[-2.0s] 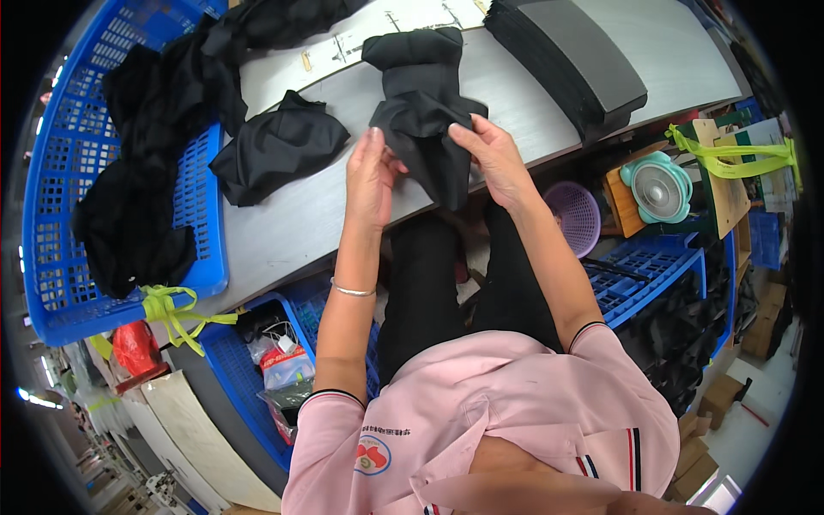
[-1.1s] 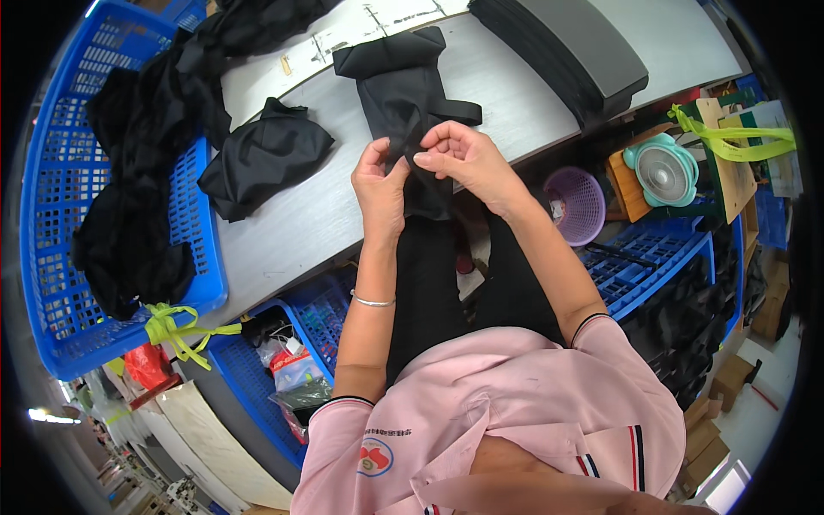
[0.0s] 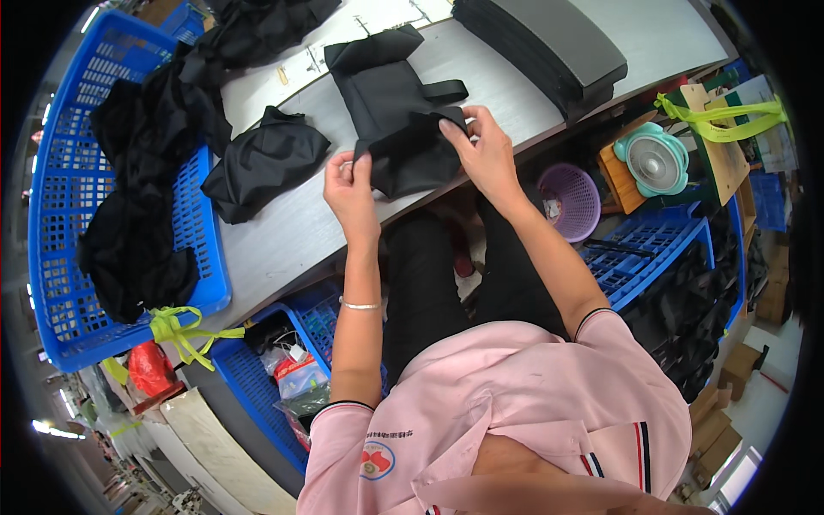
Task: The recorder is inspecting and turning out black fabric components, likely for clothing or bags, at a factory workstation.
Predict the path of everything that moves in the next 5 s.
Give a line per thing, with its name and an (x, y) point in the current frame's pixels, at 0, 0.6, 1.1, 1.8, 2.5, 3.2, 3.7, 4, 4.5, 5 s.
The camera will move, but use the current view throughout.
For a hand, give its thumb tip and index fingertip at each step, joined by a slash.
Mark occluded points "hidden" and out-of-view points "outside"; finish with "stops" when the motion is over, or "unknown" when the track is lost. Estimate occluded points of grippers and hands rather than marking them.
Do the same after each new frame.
black fabric bag with loop: (393, 113) (392, 112) (392, 112) (392, 112) (394, 106) (456, 145) (452, 162) (452, 166) (452, 165) (454, 149)
dark gray stiffener sheet: (560, 33) (560, 33) (556, 28) (488, 253) (462, 219) (477, 244) (484, 254) (478, 253) hidden hidden
left hand: (367, 161)/(353, 154) (365, 173)/(329, 159) (420, 214)/(410, 193) (489, 254)/(503, 223) (383, 174)/(382, 141) (452, 261)/(429, 209) (444, 251)/(440, 210) (451, 257)/(442, 219) (446, 254)/(441, 219) (416, 244)/(408, 216)
right hand: (445, 133)/(461, 120) (509, 93)/(530, 64) (571, 67)/(576, 65) (516, 290)/(517, 284) (494, 255)/(493, 219) (472, 179)/(464, 162) (486, 186)/(468, 174) (490, 189)/(469, 173) (487, 188)/(470, 172) (457, 188)/(451, 169)

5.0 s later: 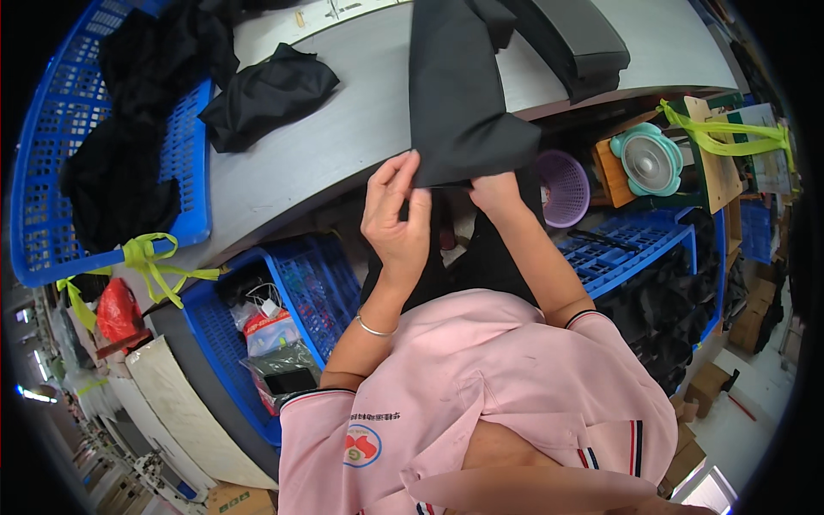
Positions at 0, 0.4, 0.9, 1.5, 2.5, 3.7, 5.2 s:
black fabric bag with loop: (463, 97) (440, 87) (421, 94) (433, 111) (515, 223) (614, 374) hidden
left hand: (413, 186)/(410, 154) (399, 174)/(403, 165) (427, 186)/(424, 183) (378, 194)/(378, 178) (443, 181)/(466, 177) (434, 223)/(433, 212) (311, 61)/(281, 67)
right hand: (459, 139)/(455, 122) (427, 154)/(425, 136) (413, 178)/(406, 159) (420, 202)/(419, 184) (553, 222)/(548, 217) (609, 370)/(611, 376) (506, 213)/(506, 190)

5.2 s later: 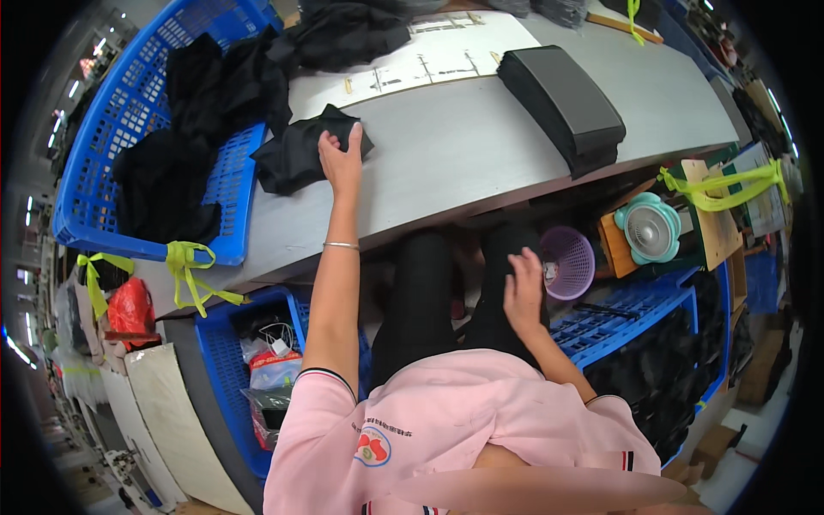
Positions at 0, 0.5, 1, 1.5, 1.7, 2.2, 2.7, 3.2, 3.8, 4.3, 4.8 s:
black fabric bag with loop: (309, 151) (369, 167) (390, 175) (497, 210) (515, 235) (516, 263) (532, 218) (473, 228) (463, 268) (478, 328) (407, 292)
left hand: (355, 126)/(329, 127) (399, 192)/(395, 192) (436, 205)/(427, 204) (521, 315)/(514, 311) (524, 330)/(521, 324) (464, 201)/(463, 201) (533, 297)/(522, 264) (433, 175)/(434, 175) (445, 215)/(447, 215) (457, 294)/(467, 289) (427, 211)/(423, 187)
right hand: (512, 280)/(513, 259) (474, 269)/(468, 255) (456, 266)/(451, 254) (487, 182)/(472, 175) (497, 164)/(482, 156) (488, 209)/(478, 187) (506, 157)/(508, 147) (450, 257)/(443, 243) (482, 246)/(485, 234) (436, 261)/(433, 268) (456, 279)/(448, 282)

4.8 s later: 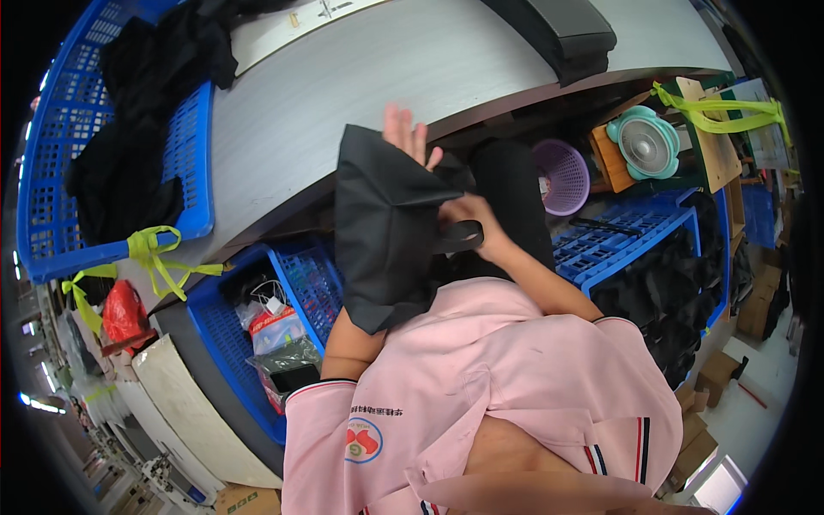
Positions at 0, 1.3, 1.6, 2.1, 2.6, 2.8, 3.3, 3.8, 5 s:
black fabric bag with loop: (390, 225) (402, 206) (378, 176) (375, 67) (397, 70) (393, 71) (375, 77) (359, 74) (363, 70)
dark gray stiffener sheet: (569, 15) (569, 15) (569, 15) (569, 15) (569, 15) (569, 15) (569, 15) (569, 15) (535, 9)
left hand: (398, 131)/(392, 108) (401, 176)/(409, 157) (356, 149)/(364, 134) (340, 153)/(344, 143) (362, 91)/(378, 81) (390, 112)/(392, 98) (371, 103)/(370, 92) (320, 104)/(310, 103) (385, 150)/(378, 136)
right hand: (443, 203)/(435, 208) (450, 173)/(448, 149) (470, 169)/(471, 169) (451, 70)/(449, 57) (412, 92)/(419, 78) (416, 97)/(424, 86) (399, 91)/(395, 99) (429, 77)/(437, 77) (535, 48)/(539, 32)

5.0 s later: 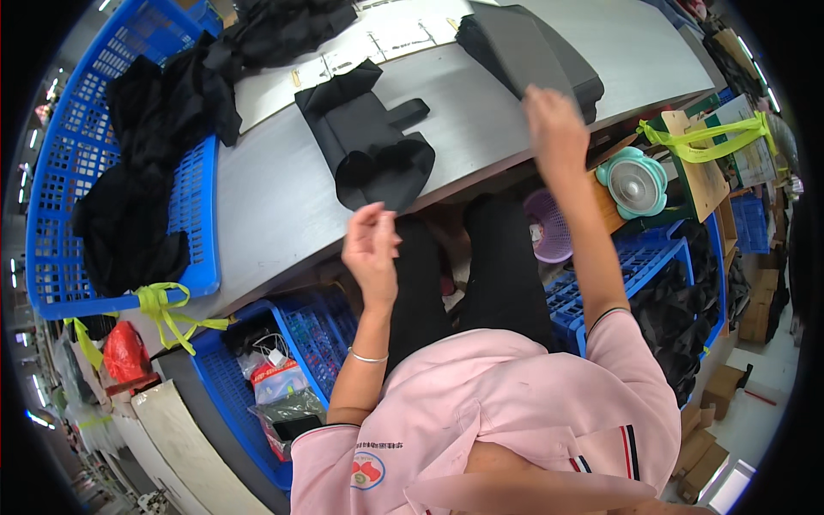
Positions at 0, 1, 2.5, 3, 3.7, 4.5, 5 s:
black fabric bag with loop: (364, 135) (364, 135) (411, 155) (459, 169) (461, 161) (402, 138) (400, 159)
dark gray stiffener sheet: (525, 62) (439, 238) hidden (464, 251) hidden hidden hidden
left hand: (386, 219)/(379, 204) (460, 248)/(471, 235) (447, 265)/(456, 234) (440, 251)/(432, 209) (436, 256)/(423, 216) (426, 235)/(432, 234) (377, 234)/(367, 229)
right hand: (527, 109)/(530, 93) (491, 283)/(499, 260) (438, 213)/(433, 190) (475, 193)/(462, 182) (465, 197)/(461, 177) (401, 232)/(392, 213) (394, 230)/(391, 213)

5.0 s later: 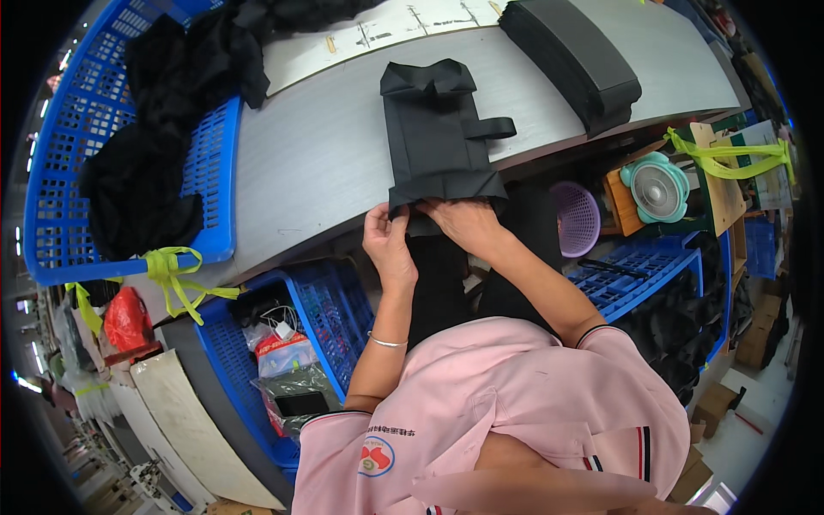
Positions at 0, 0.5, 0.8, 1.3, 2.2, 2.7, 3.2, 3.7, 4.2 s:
black fabric bag with loop: (435, 135) (427, 199) (477, 236) (564, 259) hidden hidden hidden hidden hidden
black fabric bag with loop: (241, 59) (241, 59) (241, 59) (241, 59) (241, 59) (241, 59) (232, 53) (357, 140) (418, 157)
left hand: (406, 209)/(395, 204) (393, 217)/(404, 205) (408, 229)/(427, 219) (438, 224)/(464, 217) (468, 258)/(473, 246) (416, 194)/(421, 181) (281, 98)/(260, 89) (369, 208)/(333, 190) (414, 179)/(414, 166)
right hand: (424, 207)/(421, 189) (434, 283)/(428, 268) (519, 224)/(525, 213) (572, 256)/(570, 243) (611, 361)/(631, 355) (581, 230)/(588, 204) (475, 185)/(480, 145) (484, 188)/(482, 148) (448, 236)/(438, 219)

